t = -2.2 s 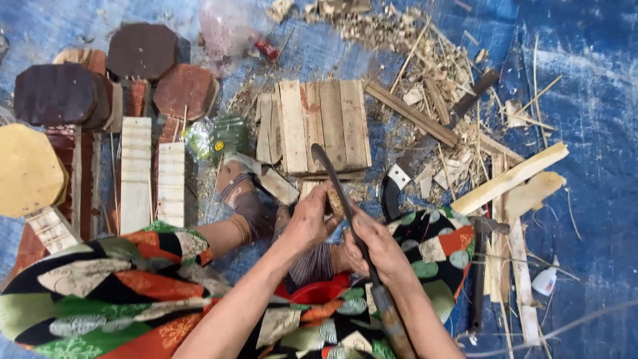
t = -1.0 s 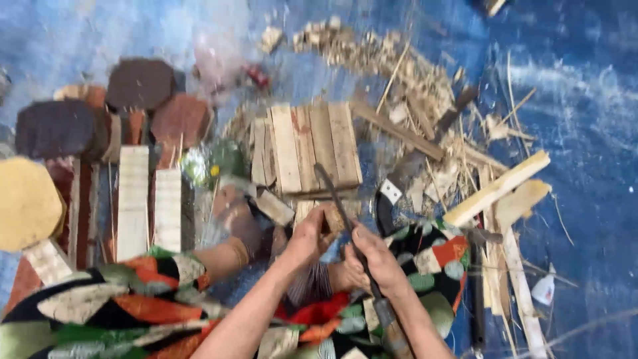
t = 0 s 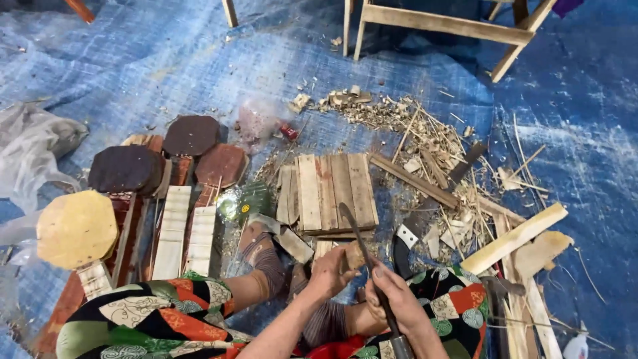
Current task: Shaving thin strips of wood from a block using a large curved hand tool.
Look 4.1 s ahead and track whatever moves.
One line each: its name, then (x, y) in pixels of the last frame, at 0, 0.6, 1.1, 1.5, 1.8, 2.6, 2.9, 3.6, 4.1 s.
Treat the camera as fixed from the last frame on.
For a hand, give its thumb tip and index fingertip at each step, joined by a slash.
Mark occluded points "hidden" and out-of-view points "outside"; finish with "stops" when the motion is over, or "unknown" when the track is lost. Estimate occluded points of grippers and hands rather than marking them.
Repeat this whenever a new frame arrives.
large curved billhook knife: (375, 279) (379, 281) (381, 284) (381, 282) (394, 278) (395, 281) (408, 278) (391, 312) (409, 287)
long pale wooden slat: (357, 255) (351, 261) (352, 264) (353, 261) (361, 251) (368, 256) (370, 246) (363, 274) (319, 306)
left hand: (354, 272)/(350, 245) (343, 279)/(351, 256) (349, 282)/(353, 256) (348, 287)/(346, 255) (346, 262)/(353, 248) (315, 262)/(319, 250) (315, 258)/(318, 246) (321, 255)/(320, 249) (338, 291)/(326, 282)
right hand: (375, 272)/(362, 255) (364, 297)/(359, 265) (363, 296)/(357, 267) (367, 292)/(358, 265) (377, 300)/(374, 258) (378, 279)/(379, 277) (390, 293)/(390, 284) (380, 308)/(381, 290) (393, 290)/(384, 263)

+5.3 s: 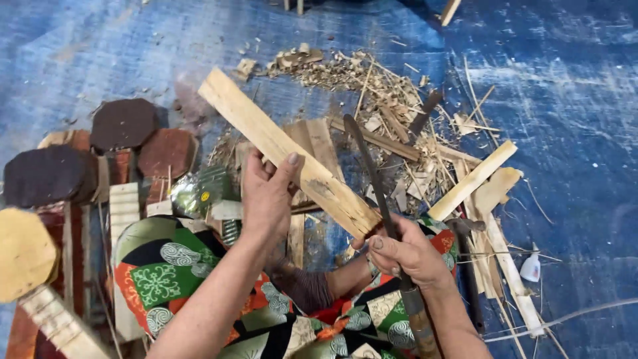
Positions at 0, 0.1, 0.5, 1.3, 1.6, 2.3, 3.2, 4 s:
large curved billhook knife: (388, 221) (387, 215) (403, 199) (411, 203) (406, 203) (390, 202) (385, 205) (382, 205)
long pale wooden slat: (289, 156) (299, 159) (330, 137) (326, 180) (310, 193) (308, 201) (311, 204) (314, 197)
left hand: (295, 158)/(272, 142) (302, 157)/(281, 143) (317, 176)/(310, 160) (334, 176)/(337, 162) (321, 158)/(324, 143) (311, 153)/(337, 140) (317, 160)/(345, 152) (327, 173)/(337, 149)
right hand: (373, 239)/(361, 231) (371, 233)/(361, 225) (385, 216)/(376, 210) (436, 183)/(383, 198) (423, 190)/(381, 202) (400, 202)/(370, 210) (398, 206)/(368, 210) (395, 205)/(368, 208)

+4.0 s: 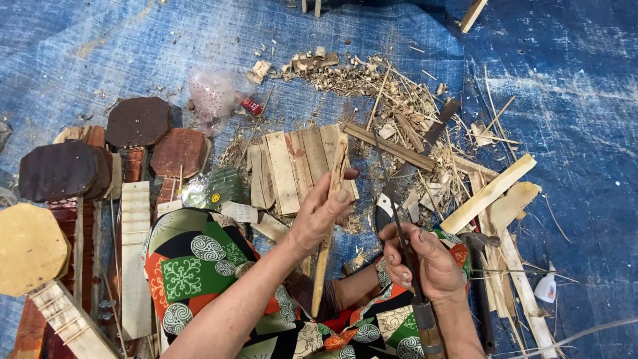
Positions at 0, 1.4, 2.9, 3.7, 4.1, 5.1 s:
large curved billhook knife: (401, 231) (401, 237) (358, 234) (342, 244) stops
long pale wooden slat: (329, 219) (336, 250) (310, 219) (318, 226) (314, 225) (319, 229)
left hand: (346, 198)/(354, 168) (363, 228)/(368, 222) (330, 204)/(314, 201) (321, 224)/(313, 222) stops
right hand: (416, 232)/(386, 233) (415, 248)/(384, 200) (348, 232)/(342, 224) (340, 251)/(334, 245) (337, 252)/(335, 252) (341, 254)/(338, 255)

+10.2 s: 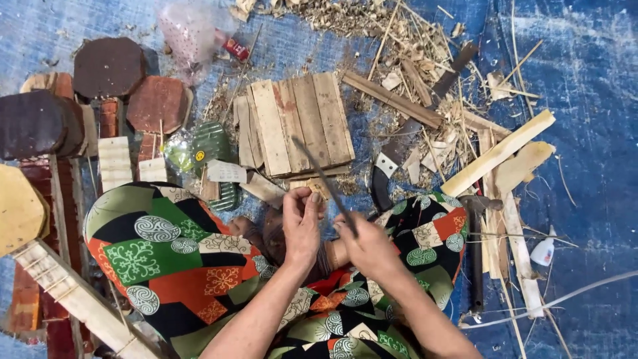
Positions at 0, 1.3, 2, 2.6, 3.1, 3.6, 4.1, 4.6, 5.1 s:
large curved billhook knife: (345, 213) (348, 212) (352, 215) (347, 214) (346, 217) (358, 227) (345, 220) (332, 187) (326, 181)
long pale wooden slat: (316, 195) (316, 193) (312, 192) (312, 193) (318, 189) (327, 193) (308, 197) (284, 146) (280, 139)
left hand: (314, 194)/(310, 193) (313, 193)/(311, 191) (310, 190)/(306, 190) (311, 190)/(305, 190) (330, 200)/(309, 182) (339, 209)/(322, 179) (327, 200)/(315, 175) (309, 154)/(287, 119) (291, 146)/(273, 120)
right hand: (339, 230)/(334, 223) (341, 233)/(334, 228) (339, 232)/(332, 228) (338, 231)/(333, 234) (336, 232)/(335, 224) (362, 248)/(356, 242) (347, 240)/(345, 239) (331, 201)/(331, 187) (324, 193)/(322, 182)

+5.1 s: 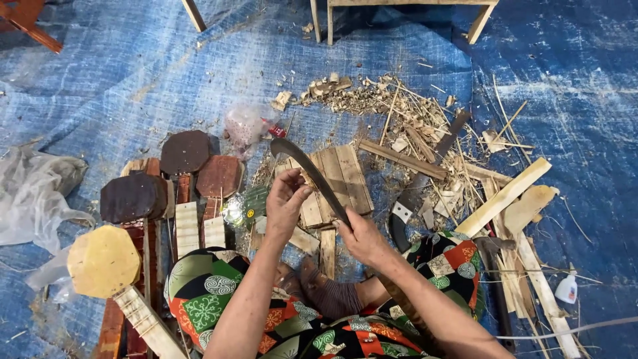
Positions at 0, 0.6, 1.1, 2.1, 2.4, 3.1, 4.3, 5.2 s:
large curved billhook knife: (341, 214) (346, 207) (344, 213) (342, 213) (346, 214) (347, 214) (349, 216) (355, 213)
right hand: (339, 223)/(338, 216) (342, 220)/(345, 208) (342, 227)/(342, 217) (342, 226)/(342, 221) (347, 225)/(337, 222) (346, 227)/(342, 223) (346, 227)/(339, 225) (351, 230)/(344, 218)

